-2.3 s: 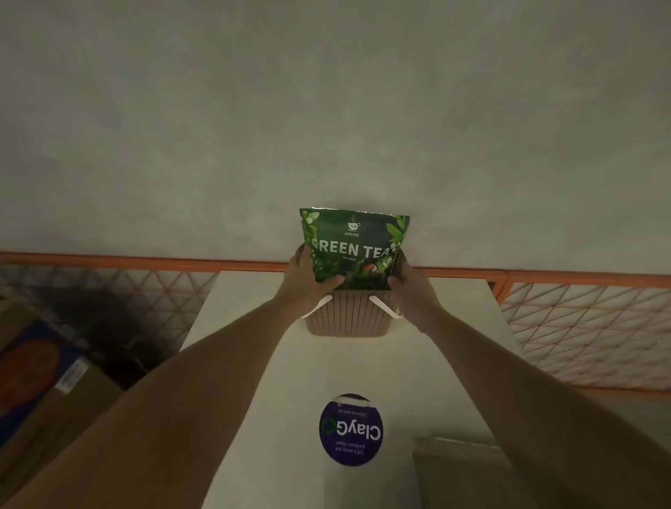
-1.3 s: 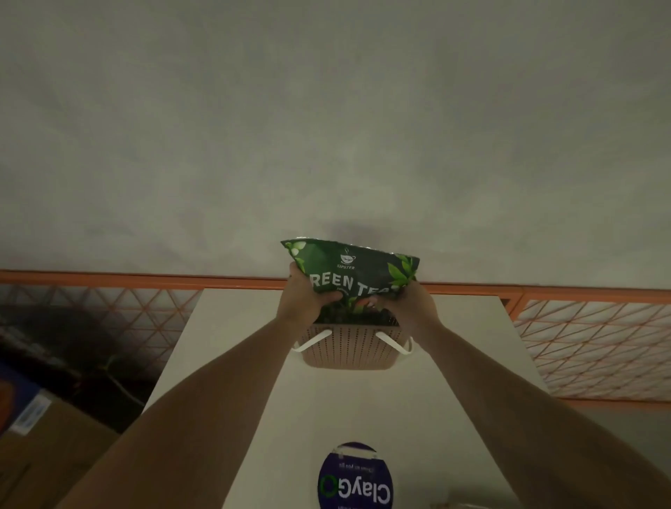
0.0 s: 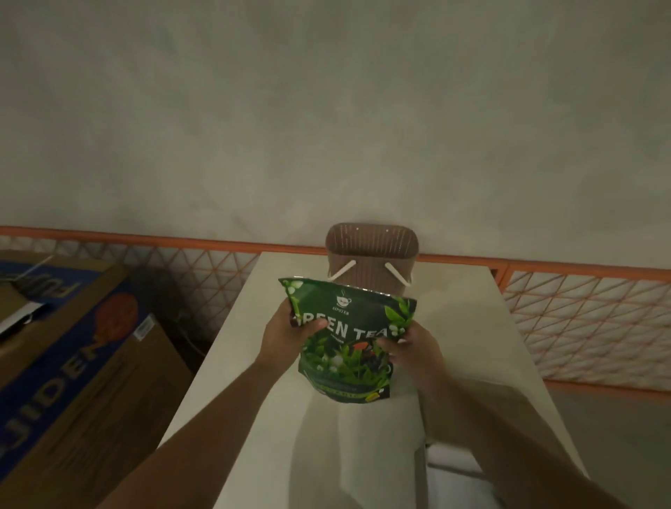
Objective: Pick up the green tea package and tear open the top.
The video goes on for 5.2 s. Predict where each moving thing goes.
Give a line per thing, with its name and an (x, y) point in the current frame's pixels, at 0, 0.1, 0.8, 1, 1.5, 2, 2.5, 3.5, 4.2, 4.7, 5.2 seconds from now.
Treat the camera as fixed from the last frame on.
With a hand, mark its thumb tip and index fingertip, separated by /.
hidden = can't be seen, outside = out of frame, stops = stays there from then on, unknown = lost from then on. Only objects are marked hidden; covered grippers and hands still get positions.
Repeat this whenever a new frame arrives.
green tea pouch: (347, 338) (344, 356) (354, 379) (350, 387) (353, 394) (361, 395) (360, 395) (364, 412) (374, 413) (381, 407) (372, 401)
left hand: (331, 322)/(316, 303) (328, 341)/(314, 320) (357, 361)/(343, 351) (371, 365)/(369, 364) (377, 367)/(373, 380) (375, 382)/(383, 403) (375, 382)/(380, 400) (371, 360)/(382, 377) (370, 342)/(380, 360) (372, 346)/(383, 352) (361, 319)/(368, 334)
right hand: (373, 342)/(377, 328) (379, 358)/(381, 347) (391, 367)/(390, 358) (391, 369)/(383, 371) (388, 385)/(378, 390) (388, 399)/(375, 402) (390, 397)/(383, 394) (377, 397)/(374, 392) (397, 392)/(384, 399) (400, 378)/(387, 377) (385, 360)/(371, 363)

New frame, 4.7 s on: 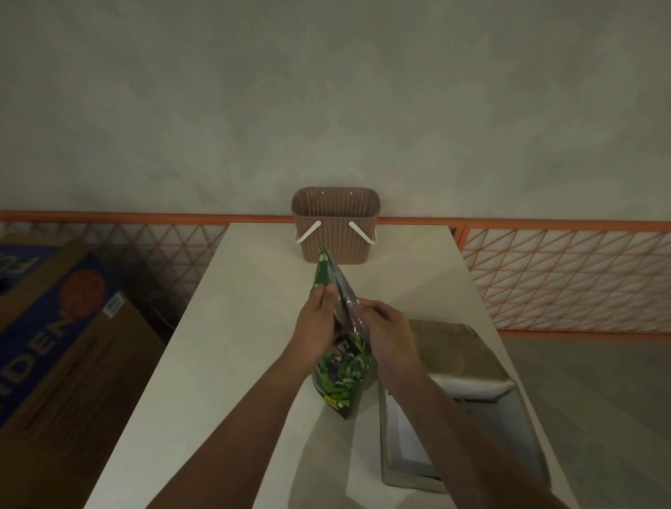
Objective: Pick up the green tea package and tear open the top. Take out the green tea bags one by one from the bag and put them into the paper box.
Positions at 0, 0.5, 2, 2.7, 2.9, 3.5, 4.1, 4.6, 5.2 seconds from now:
green tea pouch: (340, 336) (332, 332) (309, 276) (315, 264) (316, 265) (314, 266) (320, 280) (306, 311) (320, 334)
left hand: (331, 285)/(342, 292) (320, 262)/(328, 277) (297, 242)/(288, 236) (278, 227)/(271, 219) (282, 227)/(279, 218) (288, 223)/(278, 224) (294, 287)/(301, 312) (277, 283)/(328, 303) (306, 316)/(337, 316)
right hand: (355, 308)/(343, 308) (342, 295)/(330, 298) (344, 243)/(333, 241) (361, 233)/(354, 222) (357, 235)/(354, 227) (349, 235)/(350, 234) (341, 256)/(339, 258) (330, 278)/(321, 274) (330, 305)/(322, 283)

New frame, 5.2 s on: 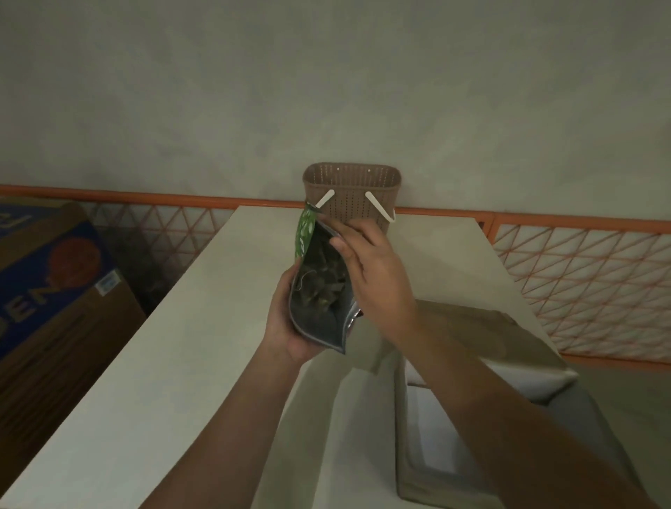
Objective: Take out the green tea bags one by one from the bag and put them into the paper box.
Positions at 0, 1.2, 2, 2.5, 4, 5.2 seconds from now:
green tea pouch: (323, 281) (345, 300) (382, 311) (388, 293) (394, 301) (394, 299)
pyramid tea bag with green tag: hidden (355, 342) (468, 368) (425, 419) stops
pyramid tea bag with green tag: hidden hidden (385, 379) (389, 352) (487, 455) (425, 501)
left hand: (307, 261)/(346, 267) (319, 294)/(364, 310) (361, 302)/(399, 310) (365, 288)/(401, 294) (369, 305)/(408, 310) (366, 304)/(406, 309)
right hand: (339, 235)/(329, 215) (346, 352)/(361, 318) (471, 329)/(483, 335) (444, 359)/(453, 352) (485, 357)/(489, 364) (398, 352)/(406, 353)

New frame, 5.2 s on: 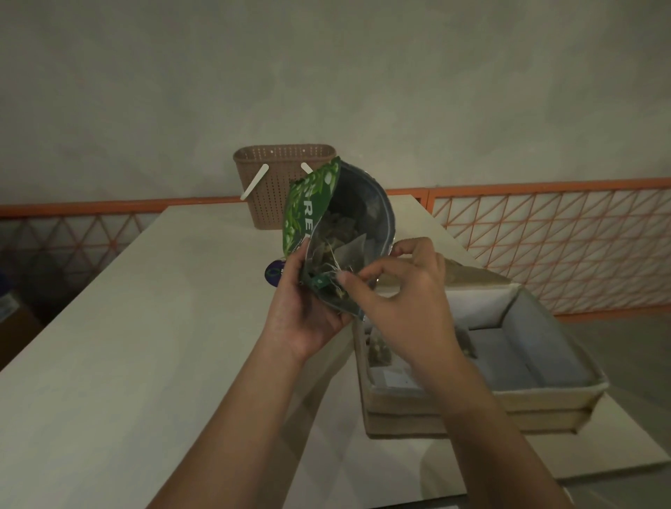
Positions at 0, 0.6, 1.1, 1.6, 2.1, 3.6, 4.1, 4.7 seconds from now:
pyramid tea bag with green tag: (351, 255) (372, 248) (482, 239) hidden hidden hidden hidden hidden
tangled bunch of tea bags: hidden hidden (333, 248) (334, 253) (330, 256) (344, 264) (341, 272) (338, 276)
right hand: (344, 269)/(354, 277) (368, 249)/(381, 250) (461, 241)/(483, 241) (364, 271)/(366, 251) (338, 265)/(344, 259) (383, 272)/(382, 269) (396, 300)/(372, 297) (381, 310)/(373, 292)

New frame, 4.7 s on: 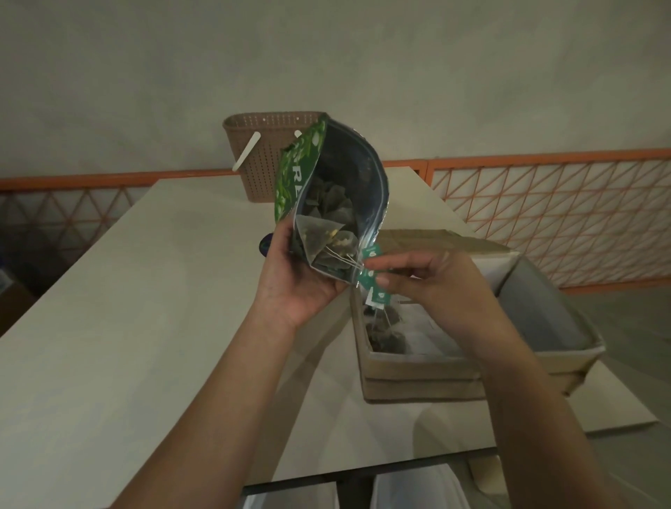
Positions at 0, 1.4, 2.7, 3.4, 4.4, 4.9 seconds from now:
tangled bunch of tea bags: (331, 244) (342, 295) (371, 333) (366, 339) (403, 325) (394, 330)
right hand: (376, 278)/(367, 259) (357, 289)/(362, 276) (388, 292)/(397, 295) (356, 307)/(359, 305) (429, 269)/(417, 255) (409, 340)/(399, 324)

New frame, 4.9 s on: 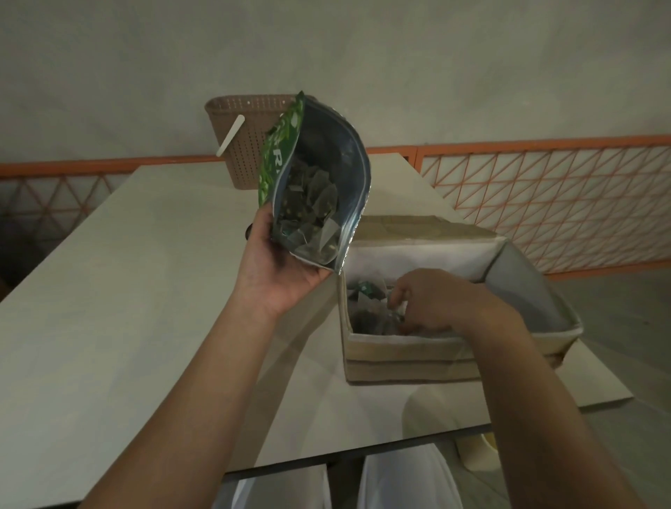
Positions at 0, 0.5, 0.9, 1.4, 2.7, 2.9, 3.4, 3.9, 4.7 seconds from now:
tangled bunch of tea bags: (382, 315) (384, 301) (389, 311) (397, 295) (392, 306) (391, 315) (374, 312) stops
pyramid tea bag with green tag: hidden hidden hidden hidden (327, 233) (327, 235) (324, 239) (330, 250) (410, 298)
right hand: (396, 324)/(387, 309) (395, 296)/(355, 259) (401, 270)/(380, 264) (397, 239)/(396, 235) (408, 274)/(397, 252) (369, 309)/(369, 287) (391, 236)/(382, 227) (322, 257)/(326, 242) (385, 227)/(385, 234)

